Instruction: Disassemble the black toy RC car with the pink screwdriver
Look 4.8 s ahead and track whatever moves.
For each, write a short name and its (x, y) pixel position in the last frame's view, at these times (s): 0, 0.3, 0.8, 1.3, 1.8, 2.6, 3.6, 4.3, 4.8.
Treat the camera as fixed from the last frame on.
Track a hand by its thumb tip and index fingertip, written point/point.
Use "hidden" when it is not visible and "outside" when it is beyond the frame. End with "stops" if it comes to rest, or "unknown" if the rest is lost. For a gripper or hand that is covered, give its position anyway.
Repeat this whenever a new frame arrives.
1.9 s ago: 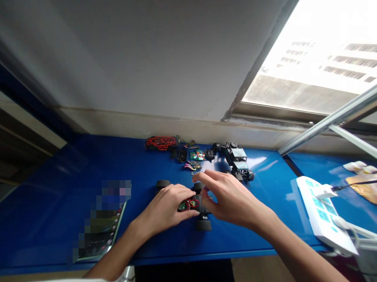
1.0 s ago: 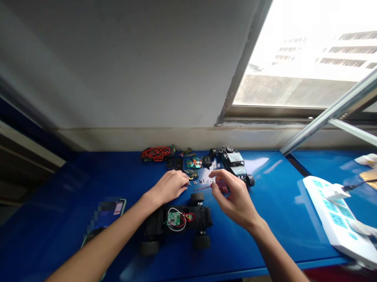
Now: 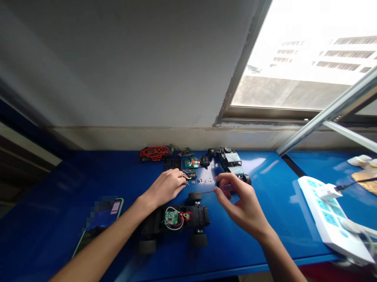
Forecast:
pink screwdriver: (217, 190) (224, 204) (213, 219) (207, 219) (202, 218) (201, 217) (200, 218) (202, 218) (203, 218)
left hand: (184, 185)/(185, 188) (195, 213)/(197, 203) (186, 229)/(193, 207) (186, 230)/(190, 207) stops
right hand: (217, 188)/(216, 183) (217, 201)/(221, 207) (205, 216)/(206, 221) (205, 219)/(197, 221) (203, 218)/(199, 218) (209, 231)/(194, 212) (199, 218)/(198, 216) (199, 219)/(201, 220) (201, 214)/(201, 214)

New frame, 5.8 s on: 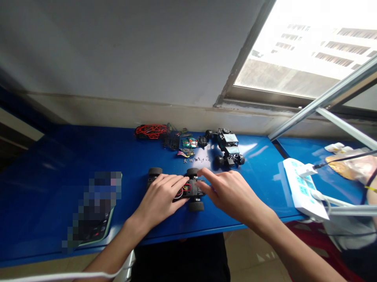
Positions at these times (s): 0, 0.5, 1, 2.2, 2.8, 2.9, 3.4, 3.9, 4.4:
pink screwdriver: (204, 185) (205, 185) (207, 185) (214, 185) (209, 187) (209, 187) (210, 187) (211, 187) (220, 186)
right hand: (200, 184)/(200, 177) (202, 183)/(194, 177) (202, 185)/(194, 179) (212, 188)/(199, 177) (205, 187)/(200, 187) (207, 190)/(195, 181) (202, 186)/(203, 188) (210, 191)/(198, 182) (216, 188)/(207, 179)

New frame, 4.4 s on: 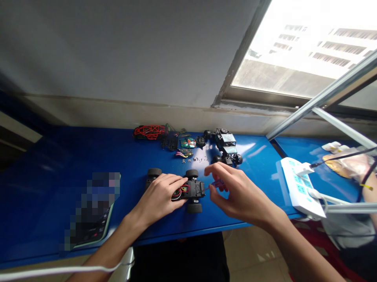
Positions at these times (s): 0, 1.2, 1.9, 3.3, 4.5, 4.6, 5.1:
pink screwdriver: (217, 185) (229, 165) (223, 159) (230, 168) (223, 157) (223, 156) (227, 162)
black plastic cover plate: (196, 190) (204, 186) (205, 164) (201, 171) (192, 172) stops
left hand: (183, 197)/(188, 180) (191, 196)/(196, 182) (193, 162)/(194, 162) (191, 185)/(196, 181) (188, 169)/(183, 167) (189, 169)/(181, 167) (187, 179)/(191, 168)
right hand: (213, 187)/(203, 178) (233, 165)/(234, 163) (224, 160)/(224, 157) (232, 163)/(232, 167) (225, 148)/(225, 154) (226, 147)/(225, 153) (230, 154)/(231, 160)

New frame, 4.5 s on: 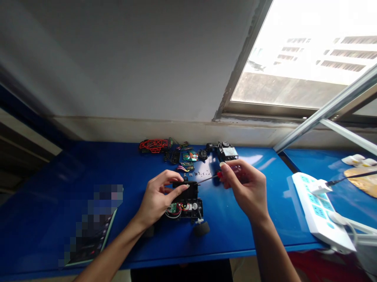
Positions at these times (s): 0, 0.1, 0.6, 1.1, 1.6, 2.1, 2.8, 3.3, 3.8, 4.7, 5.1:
pink screwdriver: (220, 175) (219, 174) (222, 181) (211, 183) (200, 176) (202, 177) (204, 178) (201, 181) (207, 178) (213, 169) (210, 178)
black plastic cover plate: (187, 190) (186, 192) (186, 193) (184, 201) (193, 197) (192, 197) (192, 197) (188, 195) (190, 196) (186, 190) (191, 184)
left hand: (186, 186)/(181, 183) (186, 186)/(180, 183) (185, 196)/(188, 185) (184, 206)/(192, 201) (180, 202)/(190, 200) (185, 206)/(189, 208) (183, 204)/(189, 208) (181, 202)/(185, 203) (182, 202)/(186, 203) (177, 191)/(184, 184) (184, 194)/(186, 176)
right hand: (221, 166)/(222, 172) (221, 165)/(222, 171) (225, 173)/(226, 178) (206, 174)/(212, 183) (189, 176)/(199, 182) (196, 180)/(188, 176) (199, 180)/(195, 178) (197, 176)/(191, 175) (202, 182)/(195, 175) (218, 152)/(212, 164) (192, 175)/(204, 174)

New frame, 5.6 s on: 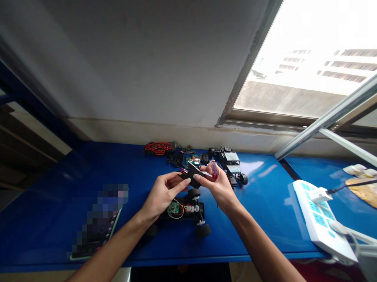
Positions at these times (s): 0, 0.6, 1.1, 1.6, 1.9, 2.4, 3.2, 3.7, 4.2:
pink screwdriver: (214, 174) (214, 172) (215, 170) (205, 183) (204, 183) (202, 187) (207, 186) (200, 186) (195, 188)
black plastic cover plate: (193, 175) (187, 174) (182, 167) (177, 165) (177, 169) (177, 173) (181, 174) (172, 171) (169, 172)
left hand: (193, 182)/(192, 177) (174, 178)/(184, 177) (182, 177)/(177, 178) (178, 177)/(176, 176) (177, 180)/(176, 175) (178, 183)/(175, 188) (181, 185)/(178, 189) (175, 180)/(174, 180) (174, 179)/(172, 178)
right hand: (195, 176)/(209, 175) (204, 163)/(207, 173) (215, 164)/(211, 169) (199, 182)/(200, 180) (205, 177)/(203, 175) (205, 184)/(207, 179) (207, 182)/(220, 172) (201, 185)/(204, 176) (200, 182)/(198, 180)

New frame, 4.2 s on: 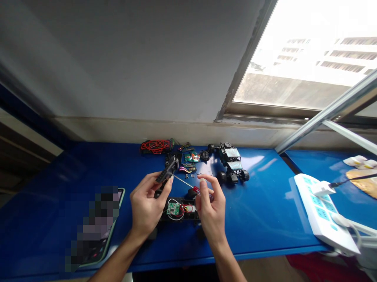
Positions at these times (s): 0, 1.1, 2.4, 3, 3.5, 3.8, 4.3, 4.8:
pink screwdriver: (195, 189) (204, 188) (182, 167) (179, 166) (184, 168) (192, 171) (209, 178) (214, 180)
black plastic cover plate: (167, 172) (165, 169) (155, 167) (159, 165) (160, 162) stops
left hand: (172, 180)/(170, 179) (170, 176)/(167, 177) (152, 175)/(158, 171) (154, 170)/(160, 169) (154, 169)/(159, 167) (163, 169)/(166, 158) (179, 178)/(182, 181) (185, 179)/(189, 181)
right hand: (201, 183)/(198, 180) (206, 186)/(204, 184) (185, 164)/(186, 164) (182, 163)/(183, 163) (186, 165)/(187, 166) (193, 167)/(194, 166) (207, 174)/(208, 173) (214, 176)/(214, 175)

